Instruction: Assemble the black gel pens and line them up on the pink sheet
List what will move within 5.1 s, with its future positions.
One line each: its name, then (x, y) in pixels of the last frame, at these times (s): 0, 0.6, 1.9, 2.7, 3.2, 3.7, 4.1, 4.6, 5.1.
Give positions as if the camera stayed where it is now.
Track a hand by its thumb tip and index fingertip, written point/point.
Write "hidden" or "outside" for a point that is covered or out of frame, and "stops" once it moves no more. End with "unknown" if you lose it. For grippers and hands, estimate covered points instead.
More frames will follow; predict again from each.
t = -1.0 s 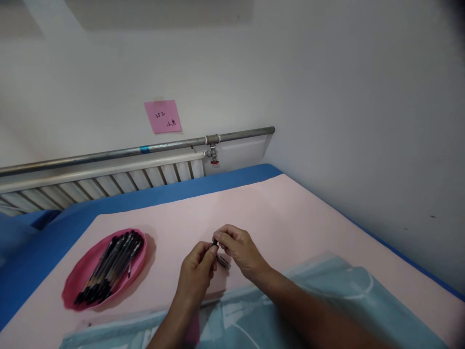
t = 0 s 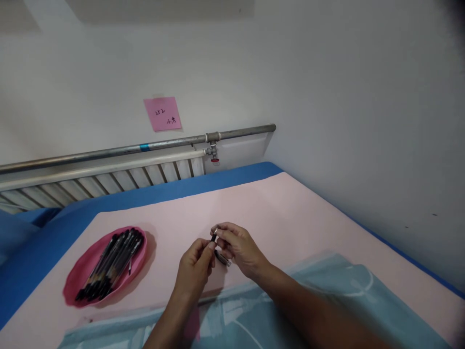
black gel pen barrel: (209, 250) (210, 252) (206, 264) (197, 263) (153, 255) (159, 255) (158, 262) (157, 272) (154, 283)
clear and black pen cap: (222, 257) (222, 257) (222, 257) (222, 257) (222, 257) (222, 257) (206, 262) (199, 262) (192, 263)
thin black ink refill: hidden hidden hidden (206, 267) (162, 250) hidden hidden hidden hidden
left hand: (215, 241)/(215, 252) (215, 243)/(215, 253) (215, 244)/(217, 252) (211, 247)/(212, 252) (163, 251)/(164, 251) (160, 266)/(157, 264) (164, 258)/(163, 257) (201, 251)/(200, 253) (169, 262)/(167, 269)
right hand: (216, 230)/(213, 231) (215, 230)/(214, 234) (217, 231)/(221, 230) (209, 238)/(212, 238) (210, 238)/(212, 239) (220, 247)/(221, 250) (209, 256)/(209, 258) (202, 260)/(205, 264) (199, 260)/(200, 258)

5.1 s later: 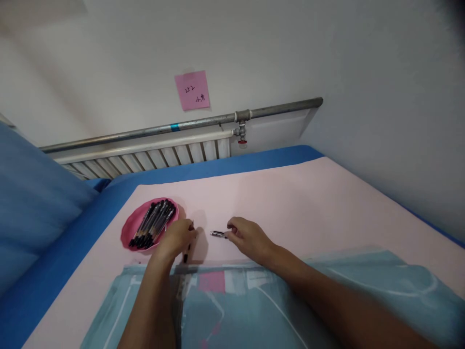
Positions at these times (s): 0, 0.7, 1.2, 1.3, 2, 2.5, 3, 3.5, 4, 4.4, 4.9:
black gel pen barrel: (188, 244) (188, 242) (187, 234) (186, 234) (172, 247) (173, 239) stops
clear and black pen cap: (219, 235) (219, 235) (219, 233) (219, 234) (194, 231) (193, 230) (197, 229) (193, 232) (191, 234) (190, 235) (190, 231)
left hand: (199, 230)/(197, 235) (185, 239)/(184, 247) (189, 234)/(189, 235) (189, 234)/(190, 234) (185, 252)/(184, 244) (183, 255)/(184, 250) (181, 246)/(183, 244) (181, 246)/(183, 246) (181, 249)/(183, 248) (180, 250)/(183, 250) (179, 248)/(184, 238)
right hand: (227, 233)/(227, 231) (230, 231)/(228, 233) (225, 236)/(222, 235) (224, 236)/(222, 235) (196, 232)/(198, 233) (196, 236)/(193, 232) (203, 227)/(196, 226) (197, 231)/(193, 226) (195, 232)/(189, 226) (195, 233)/(188, 228) (198, 230)/(191, 224)

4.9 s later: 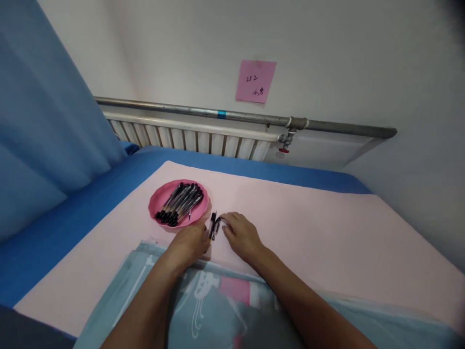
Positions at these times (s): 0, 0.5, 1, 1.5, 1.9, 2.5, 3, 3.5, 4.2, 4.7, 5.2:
black gel pen barrel: hidden hidden hidden (234, 221) (238, 233) (231, 231) (232, 227) stops
clear and black pen cap: hidden hidden hidden (242, 202) (248, 211) (270, 202) (254, 208) stops
left hand: (209, 239)/(212, 229) (183, 199)/(181, 195) (187, 198)/(183, 199) (240, 212)/(237, 219) (245, 216)/(241, 228) (240, 215)/(241, 219) (243, 219)/(240, 226) stops
right hand: (227, 226)/(220, 218) (228, 225)/(222, 219) (229, 226)/(222, 221) (248, 203)/(235, 202) (251, 203)/(243, 210) (259, 201)/(260, 203) (244, 207)/(248, 216) (246, 208)/(247, 209) (245, 207)/(244, 210) (244, 208)/(246, 214) (245, 208)/(242, 210)

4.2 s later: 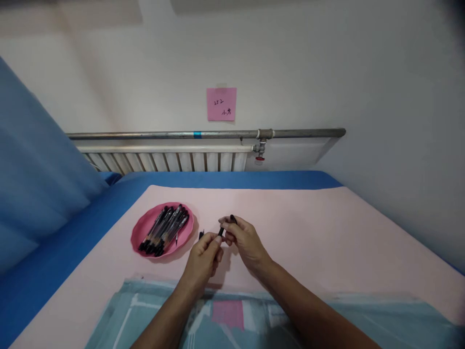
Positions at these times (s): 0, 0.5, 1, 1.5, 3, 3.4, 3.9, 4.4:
black gel pen barrel: (215, 244) (214, 243) (215, 243) (217, 243) (212, 263) (224, 250) (229, 255) (207, 258)
clear and black pen cap: (233, 220) (233, 223) (231, 220) (242, 214) (229, 230) (234, 227) (238, 224) (244, 217)
thin black ink refill: hidden hidden hidden (226, 225) (219, 255) (229, 252) (230, 247) (231, 235)
left hand: (221, 235)/(224, 241) (220, 235)/(223, 240) (221, 236)/(223, 242) (222, 237)/(224, 242) (212, 235)/(214, 236) (223, 252)/(219, 258) (226, 256)/(219, 264) (208, 247)/(203, 256)
right hand: (223, 222)/(223, 225) (223, 223)/(226, 229) (223, 223)/(222, 226) (235, 213)/(234, 215) (224, 231)/(225, 237) (230, 229)/(231, 234) (234, 226)/(235, 230) (239, 218)/(239, 223)

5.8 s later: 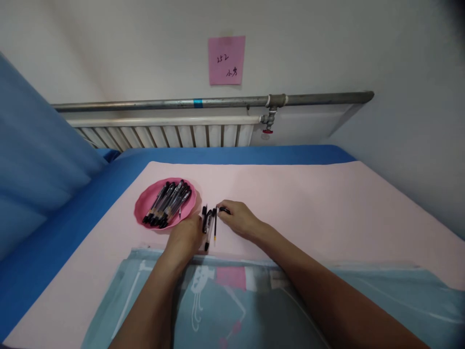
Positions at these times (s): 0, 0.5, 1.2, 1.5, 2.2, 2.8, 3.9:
clear and black pen cap: (225, 210) (225, 214) (225, 227) (222, 227) (217, 228) stops
left hand: (204, 219)/(203, 219) (204, 220)/(203, 221) (206, 226)/(202, 226) (206, 226)/(203, 226) (203, 223)/(202, 226) (161, 200)/(162, 198) (233, 214)/(234, 222)
right hand: (222, 212)/(217, 212) (221, 217)/(220, 221) (220, 234)/(218, 237) (229, 225)/(225, 224) (226, 229)/(223, 230) (230, 216)/(228, 220) (230, 190)/(227, 198)

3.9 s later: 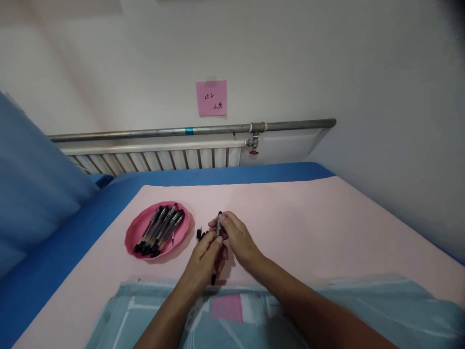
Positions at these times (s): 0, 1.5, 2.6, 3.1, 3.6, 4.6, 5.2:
black gel pen barrel: (217, 254) (234, 252) (251, 252) (250, 252) (250, 254) stops
clear and black pen cap: (219, 224) (263, 235) (272, 233) (276, 232) (272, 235) (277, 233) (292, 224)
left hand: (224, 237)/(226, 245) (242, 249)/(242, 246) (259, 242)/(255, 256) (257, 243)/(253, 256) stops
right hand: (220, 213)/(217, 222) (244, 232)/(248, 235) (254, 232)/(257, 236) (259, 230)/(255, 227) (256, 232)/(256, 237) (260, 228)/(258, 233) (275, 216)/(276, 221)

